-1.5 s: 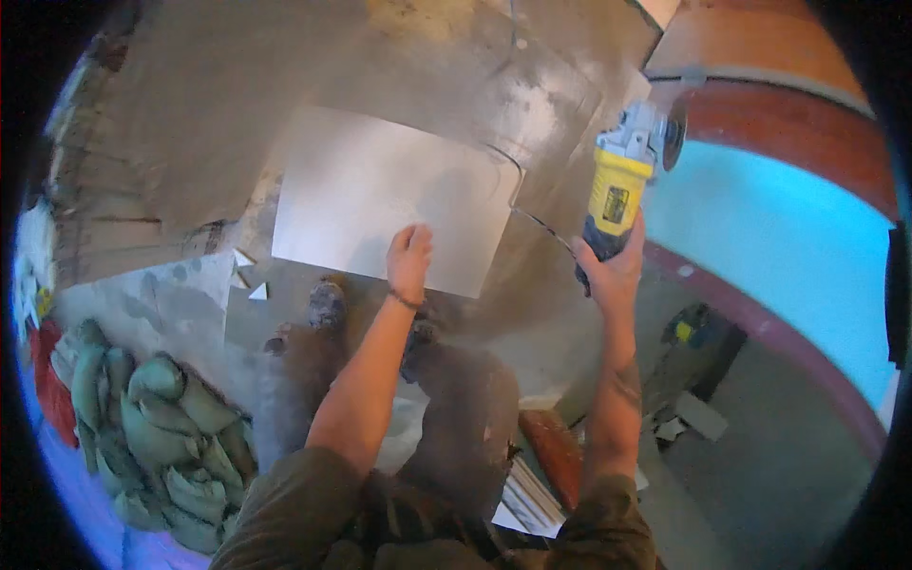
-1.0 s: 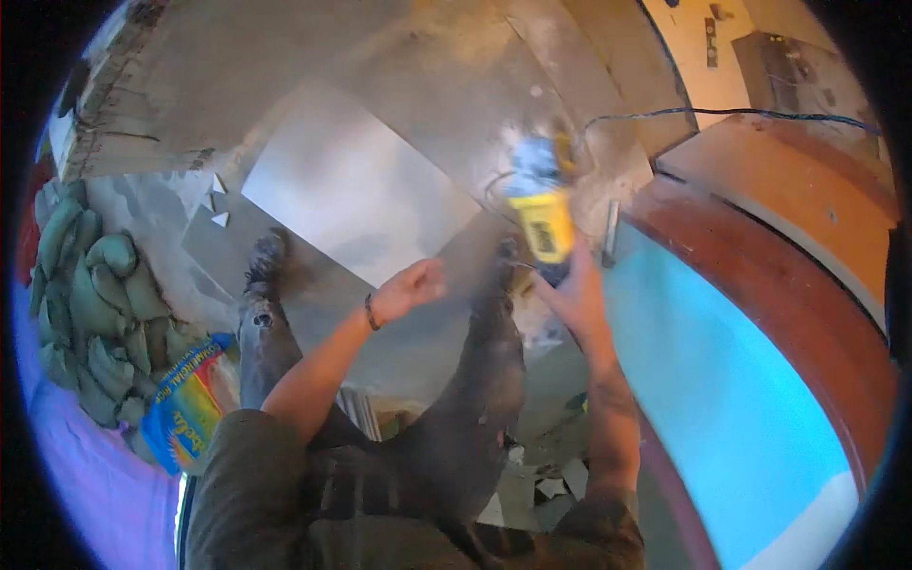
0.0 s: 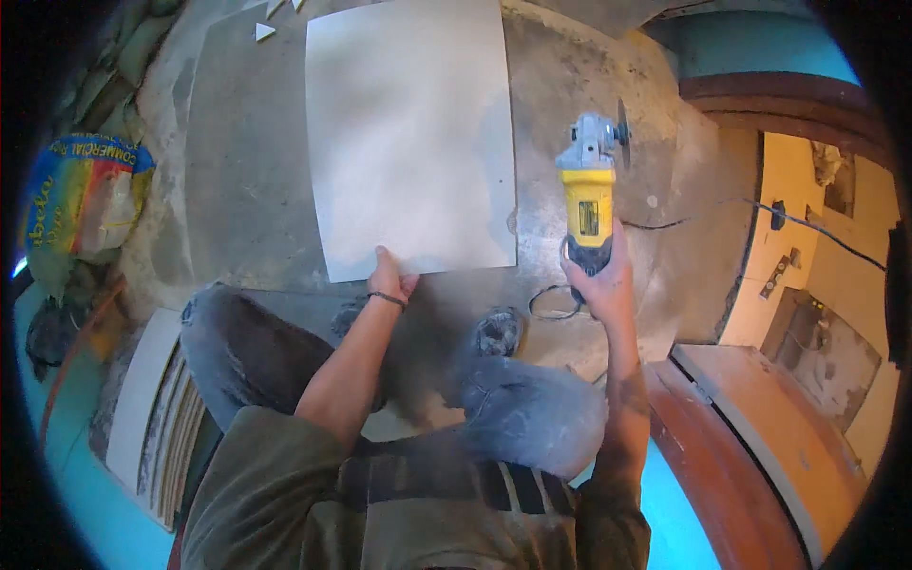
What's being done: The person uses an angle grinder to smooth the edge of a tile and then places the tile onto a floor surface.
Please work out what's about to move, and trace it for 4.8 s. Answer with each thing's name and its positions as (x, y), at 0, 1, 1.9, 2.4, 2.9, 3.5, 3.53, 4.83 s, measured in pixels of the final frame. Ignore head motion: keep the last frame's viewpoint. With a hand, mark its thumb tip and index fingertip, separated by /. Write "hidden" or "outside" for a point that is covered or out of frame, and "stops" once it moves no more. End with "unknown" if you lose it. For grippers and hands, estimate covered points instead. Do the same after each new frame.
yellow angle grinder: (589, 199) (513, 277) (478, 284) (470, 286) (464, 289) (462, 285) (461, 285) (453, 284)
large white tile: (413, 135) (390, 152) stops
left hand: (378, 237)/(396, 248) (533, 310)/(530, 292) (494, 307)/(488, 290) (484, 311)/(481, 291) (478, 310)/(474, 291) (476, 306)/(476, 291) (475, 305)/(476, 290) (465, 311)/(467, 297)
right hand: (570, 257)/(607, 211) (508, 325)/(520, 286) (471, 316)/(478, 298) (464, 317)/(469, 301) (456, 321)/(463, 299) (455, 316)/(463, 292) (455, 315)/(463, 292) (450, 319)/(456, 305)

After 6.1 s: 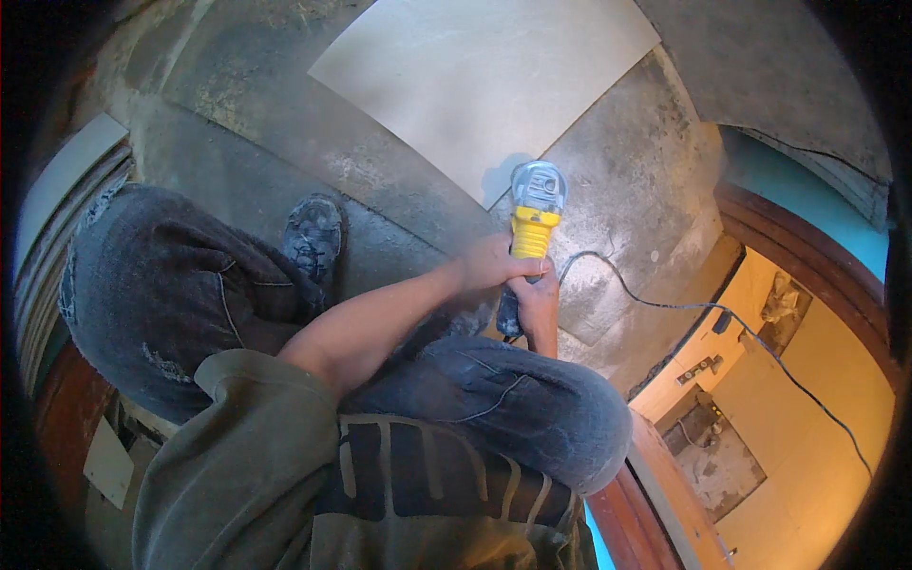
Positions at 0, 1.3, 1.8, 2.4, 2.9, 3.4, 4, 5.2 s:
yellow angle grinder: (533, 228) (577, 245) (576, 245) (571, 245) (571, 247) (572, 247) (573, 241) (574, 239)
left hand: (545, 265)/(537, 255) (579, 284)/(582, 273) (588, 280)/(572, 268) (575, 283)/(569, 266) (579, 281)/(569, 267) (585, 281)/(569, 269) (585, 276)/(568, 262) (584, 278)/(581, 269)
right hand: (508, 266)/(522, 254) (558, 283)/(561, 267) (554, 280)/(555, 267) (551, 282)/(552, 270) (546, 284)/(546, 270) (547, 277)/(550, 263) stops

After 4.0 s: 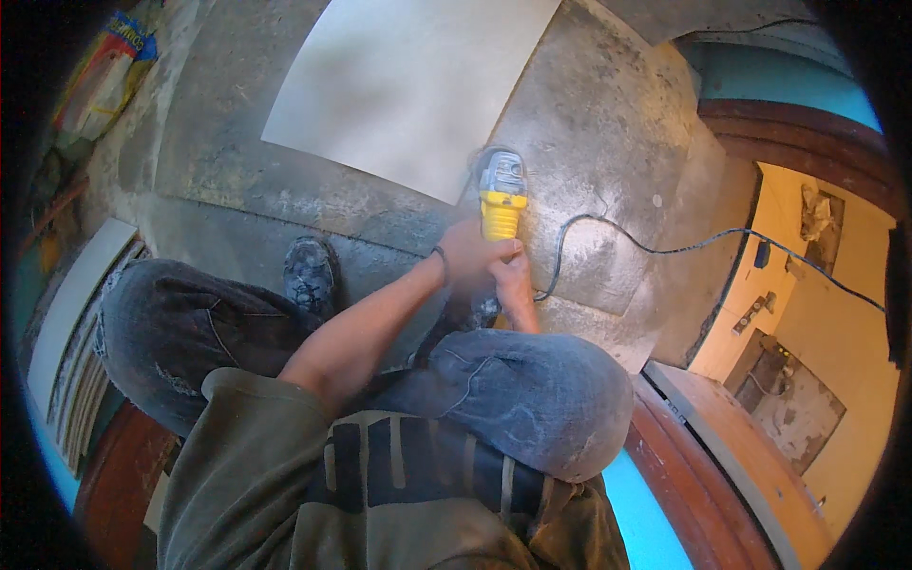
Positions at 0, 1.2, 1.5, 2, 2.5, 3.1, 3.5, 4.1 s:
yellow angle grinder: (500, 212) (503, 210) (499, 210) (502, 209) (536, 202) (511, 131) (450, 125) (464, 138)
left hand: (517, 243)/(505, 234) (516, 245)/(518, 238) (516, 244)/(512, 237) (518, 246)/(514, 239) (544, 239)/(531, 235) (526, 167)/(527, 173) (463, 149)/(468, 154) (477, 155)/(476, 164)
right hand: (486, 252)/(487, 237) (490, 252)/(494, 236) (487, 250)/(488, 238) (491, 252)/(490, 241) (504, 248)/(508, 233) (477, 167)/(491, 157) (428, 153)/(438, 147) (445, 162)/(451, 157)

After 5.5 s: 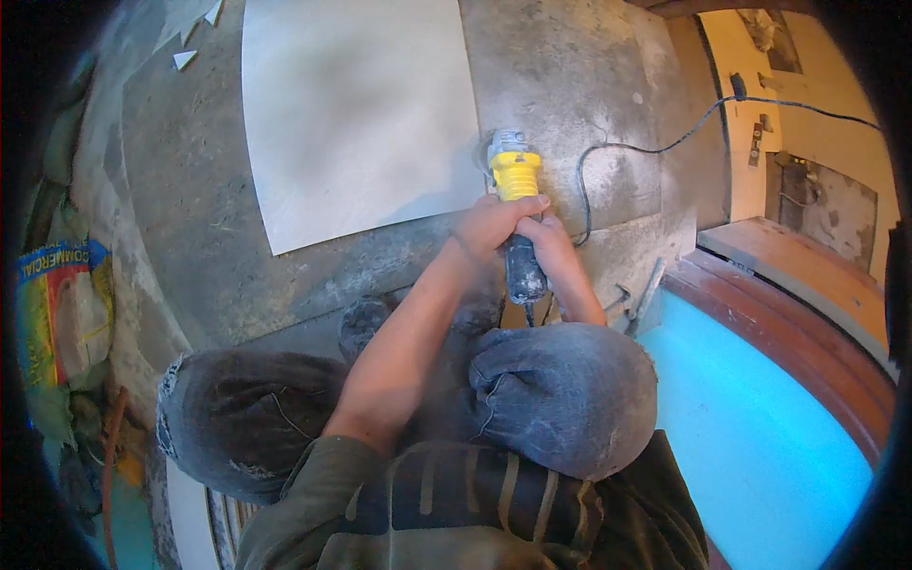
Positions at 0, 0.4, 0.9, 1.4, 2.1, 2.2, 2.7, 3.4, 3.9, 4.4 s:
yellow angle grinder: (516, 182) (517, 183) (513, 190) (515, 186) (529, 171) (528, 172) (524, 184) (518, 172) (537, 183) (534, 183)
left hand: (542, 196)/(534, 202) (543, 197)/(534, 205) (540, 205)/(533, 209) (543, 202)/(535, 209) (556, 183)/(548, 195) (552, 182)/(546, 194) (548, 200)/(544, 205) (544, 187)/(542, 192) (559, 194)/(555, 201) (557, 196)/(554, 201)
right hand: (516, 210)/(508, 211) (516, 213)/(506, 216) (513, 219)/(504, 221) (515, 218)/(507, 219) (531, 200)/(521, 206) (529, 201)/(519, 205) (523, 215)/(517, 213) (519, 207)/(516, 198) (534, 216)/(532, 204) (535, 217)/(533, 207)

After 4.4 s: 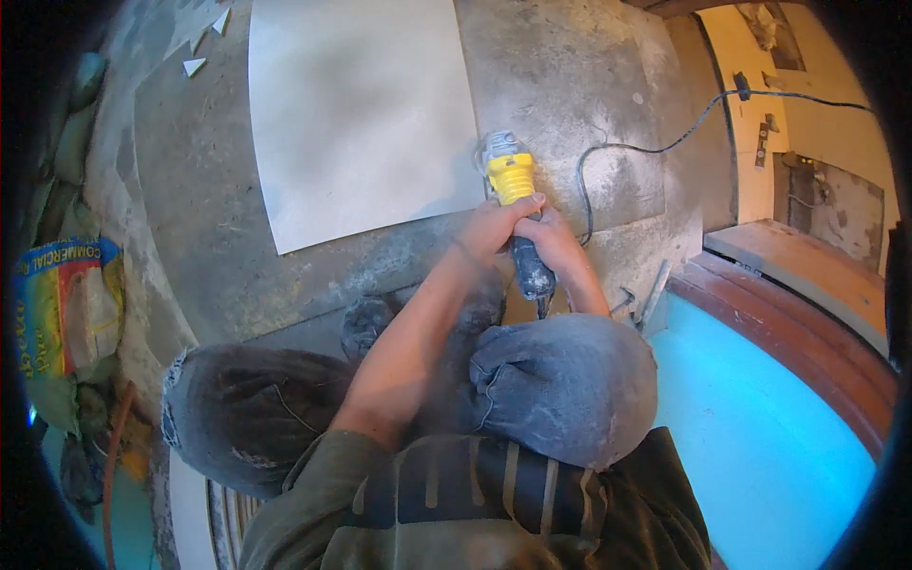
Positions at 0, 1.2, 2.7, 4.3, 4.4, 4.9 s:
yellow angle grinder: (513, 182) (511, 198) (546, 225) (533, 242) stops
left hand: (534, 194)/(534, 200) (536, 210)/(537, 217) (574, 248)/(559, 221) (558, 258)/(546, 236) stops
right hand: (514, 216)/(514, 206) (512, 233)/(513, 217) (547, 261)/(547, 221) (533, 272)/(537, 228) stops

